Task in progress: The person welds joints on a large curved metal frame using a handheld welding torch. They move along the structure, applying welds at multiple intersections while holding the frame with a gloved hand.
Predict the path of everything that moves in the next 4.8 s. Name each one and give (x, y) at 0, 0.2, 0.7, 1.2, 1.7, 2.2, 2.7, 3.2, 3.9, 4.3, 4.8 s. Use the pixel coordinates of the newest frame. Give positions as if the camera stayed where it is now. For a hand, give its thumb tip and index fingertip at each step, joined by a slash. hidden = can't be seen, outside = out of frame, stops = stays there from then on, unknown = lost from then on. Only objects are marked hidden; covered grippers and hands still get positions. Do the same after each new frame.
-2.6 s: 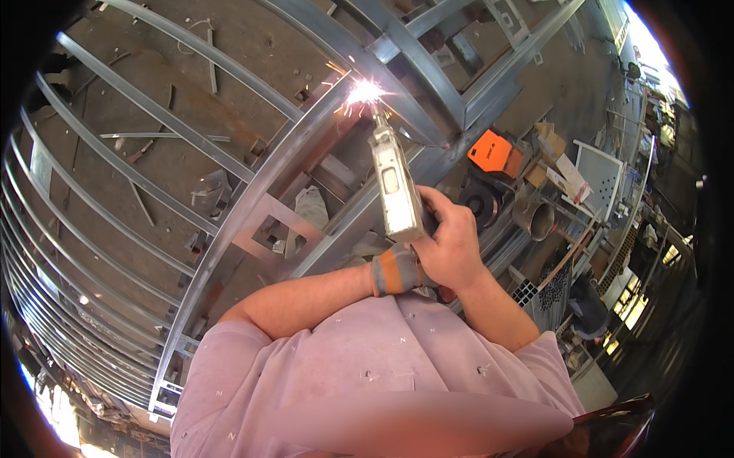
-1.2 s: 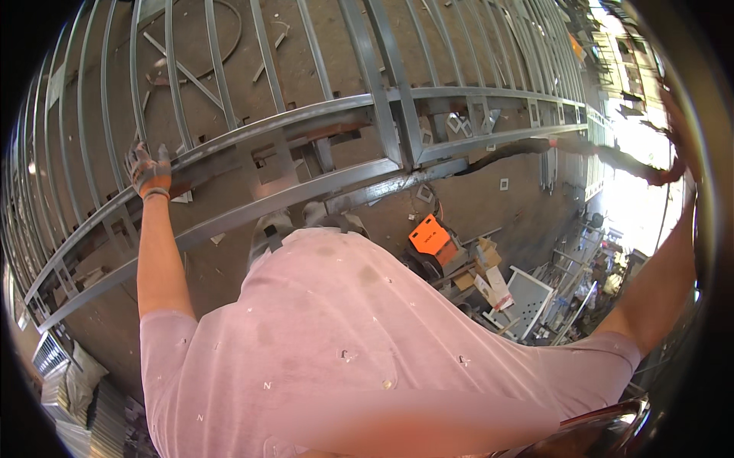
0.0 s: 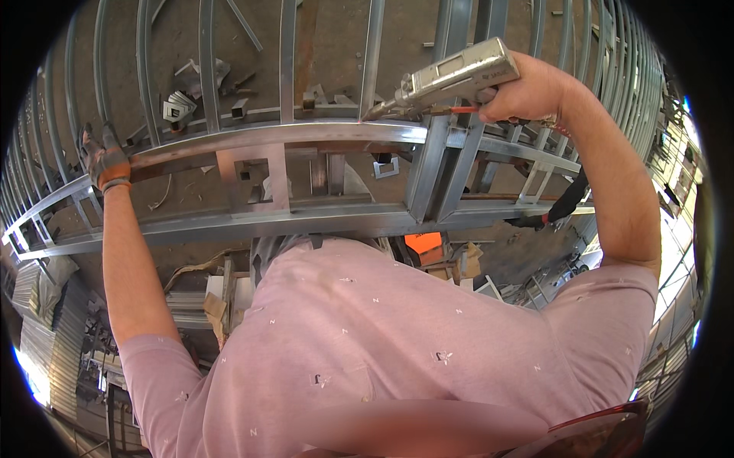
silver handheld welding torch: (456, 78) (456, 77) (455, 76) (457, 74) (463, 78) (466, 77) (482, 69) (403, 55) (384, 55) stops
right hand: (487, 119)/(465, 88) (486, 118)/(465, 89) (487, 116)/(467, 91) (490, 116)/(468, 90) (493, 120)/(471, 83) (498, 120)/(476, 88) (513, 116)/(493, 90) (438, 101)/(419, 78) (417, 101)/(403, 80) stops

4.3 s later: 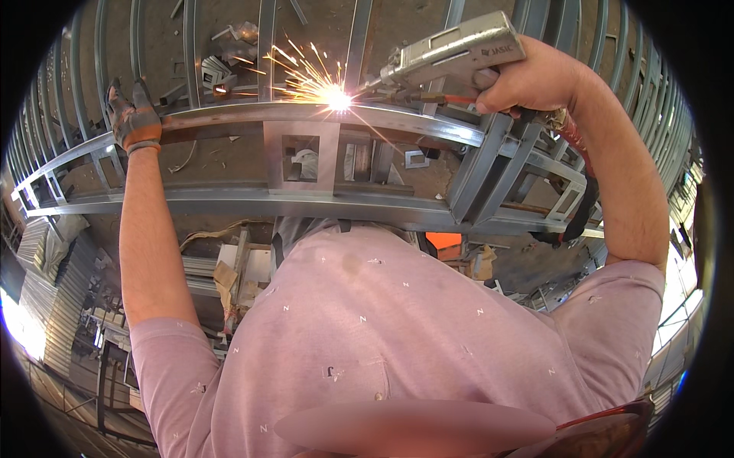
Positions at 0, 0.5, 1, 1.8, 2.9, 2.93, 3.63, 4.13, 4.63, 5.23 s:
silver handheld welding torch: (456, 54) (456, 55) (463, 57) (471, 60) (369, 32) (369, 32) (371, 33) (379, 32) (387, 31) (417, 5)
left hand: (139, 82)/(115, 85) (136, 84)/(112, 84) (142, 85)/(117, 85) (142, 80)/(116, 83) (145, 80)/(117, 80) (146, 80)/(117, 80) (145, 80)/(117, 78) (145, 79)/(118, 78) (147, 79)/(119, 79) (153, 74)/(123, 78)
right hand: (484, 107)/(471, 83) (484, 107)/(469, 78) (492, 107)/(477, 80) (501, 109)/(486, 84) (394, 87)/(393, 75) (395, 87)/(393, 75) (401, 90)/(396, 76) (407, 89)/(402, 73) (417, 90)/(409, 72) (435, 81)/(414, 50)

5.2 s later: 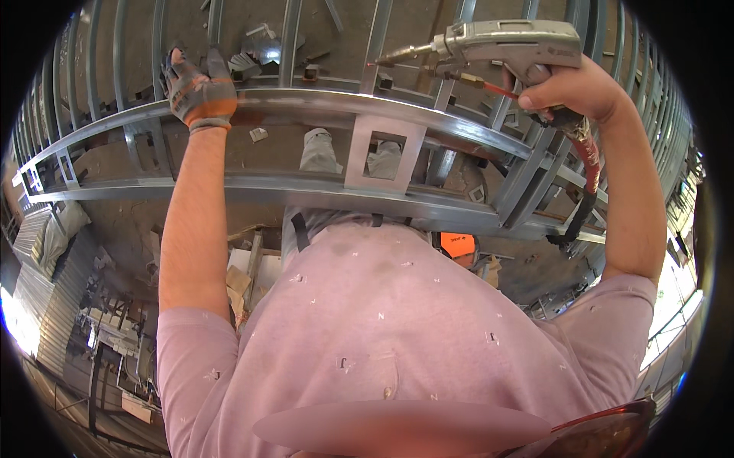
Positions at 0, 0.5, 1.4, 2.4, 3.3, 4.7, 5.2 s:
silver handheld welding torch: (513, 45) (458, 49) (398, 33) (402, 33) (413, 34) (308, 25) (309, 24)
left hand: (215, 49)/(176, 48) (135, 74)/(107, 78) (136, 78)/(113, 76) (137, 82)/(112, 78) (136, 80)/(113, 78) (140, 73)/(114, 73) (141, 75)/(114, 72)
right hand: (521, 107)/(502, 79) (464, 104)/(450, 80) (419, 83)/(408, 70) (428, 87)/(421, 72) (438, 85)/(431, 73) (328, 72)/(328, 66) (330, 72)/(332, 67)

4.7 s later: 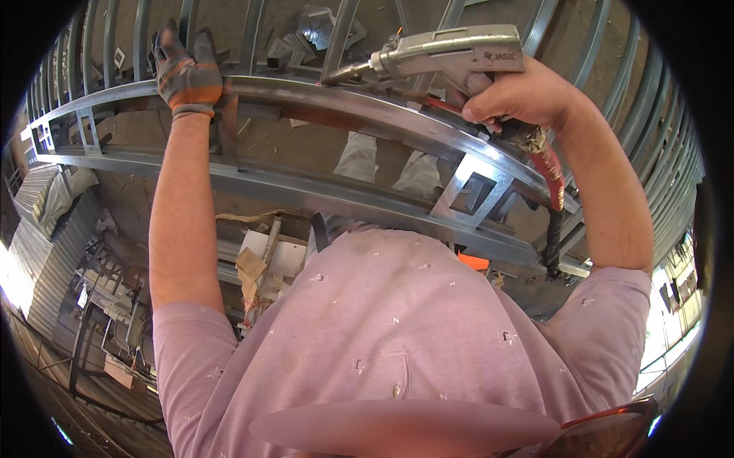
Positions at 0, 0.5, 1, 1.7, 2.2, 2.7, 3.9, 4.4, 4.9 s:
silver handheld welding torch: (454, 53) (456, 52) (455, 52) (463, 54) (470, 55) (580, 121) (485, 225) stops
left hand: (205, 34)/(169, 26) (204, 36)/(169, 26) (200, 35)/(169, 26) (207, 32)/(173, 25) (209, 32)/(172, 23) (219, 22)/(182, 16) outside stops
right hand: (467, 114)/(460, 102) (470, 115)/(463, 104) (471, 116)/(465, 104) (480, 116)/(474, 106) (486, 116)/(481, 104) (558, 183)/(559, 152) (485, 236)/(501, 232) stops

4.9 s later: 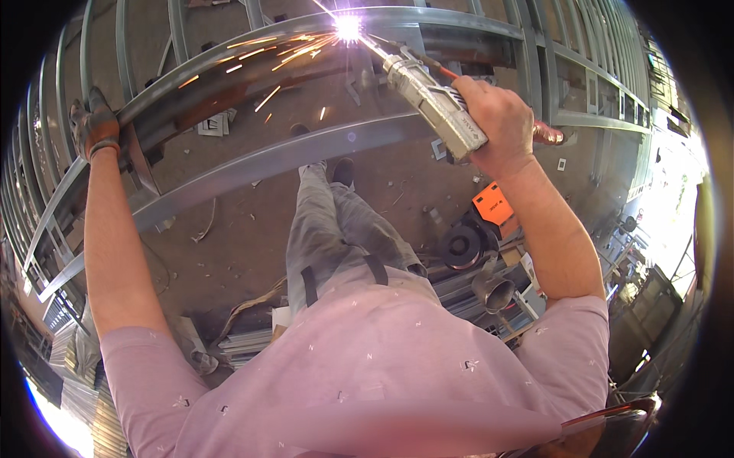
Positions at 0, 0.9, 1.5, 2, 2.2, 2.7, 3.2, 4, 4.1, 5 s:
silver handheld welding torch: (437, 104) (441, 103) (470, 113) (476, 106) (477, 104) (476, 103) (481, 103) (486, 104) (499, 109) (501, 81)
left hand: (91, 88)/(72, 105) (92, 87)/(72, 102) (92, 90)/(74, 103) (92, 91)/(74, 104) (92, 93)/(75, 104) (91, 92)/(74, 104) (92, 92)/(74, 104) (96, 95)/(79, 109) (100, 95)/(81, 109) (96, 116)/(75, 132)
right hand: (455, 111)/(462, 94) (462, 113)/(467, 97) (485, 125)/(490, 103) (488, 118)/(497, 100) (490, 118)/(498, 100) (493, 117)/(500, 100) (499, 115)/(505, 99) (505, 118)/(509, 100) (514, 123)/(516, 101) (533, 109)/(501, 82)

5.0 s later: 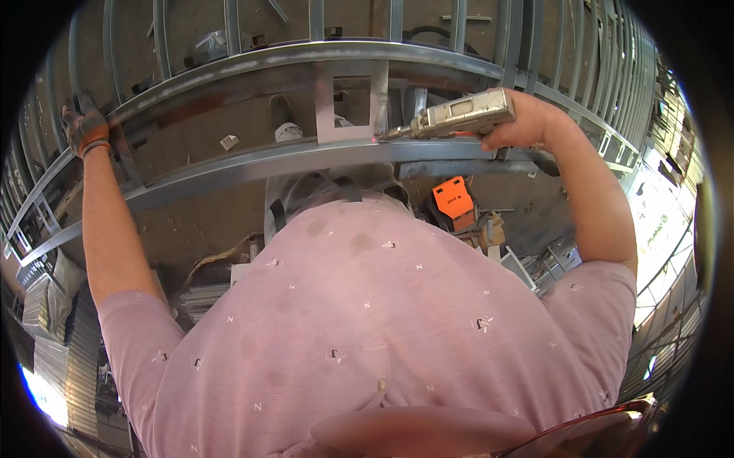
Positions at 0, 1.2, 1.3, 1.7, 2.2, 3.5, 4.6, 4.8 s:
silver handheld welding torch: (464, 116) (461, 116) (459, 114) (463, 115) (467, 117) (415, 111) stops
right hand: (486, 150)/(465, 116) (487, 147)/(465, 118) (489, 147)/(465, 117) (493, 148)/(474, 115) (495, 147)/(474, 117) (436, 146)/(408, 115) (442, 146)/(416, 119) (444, 147)/(417, 120)

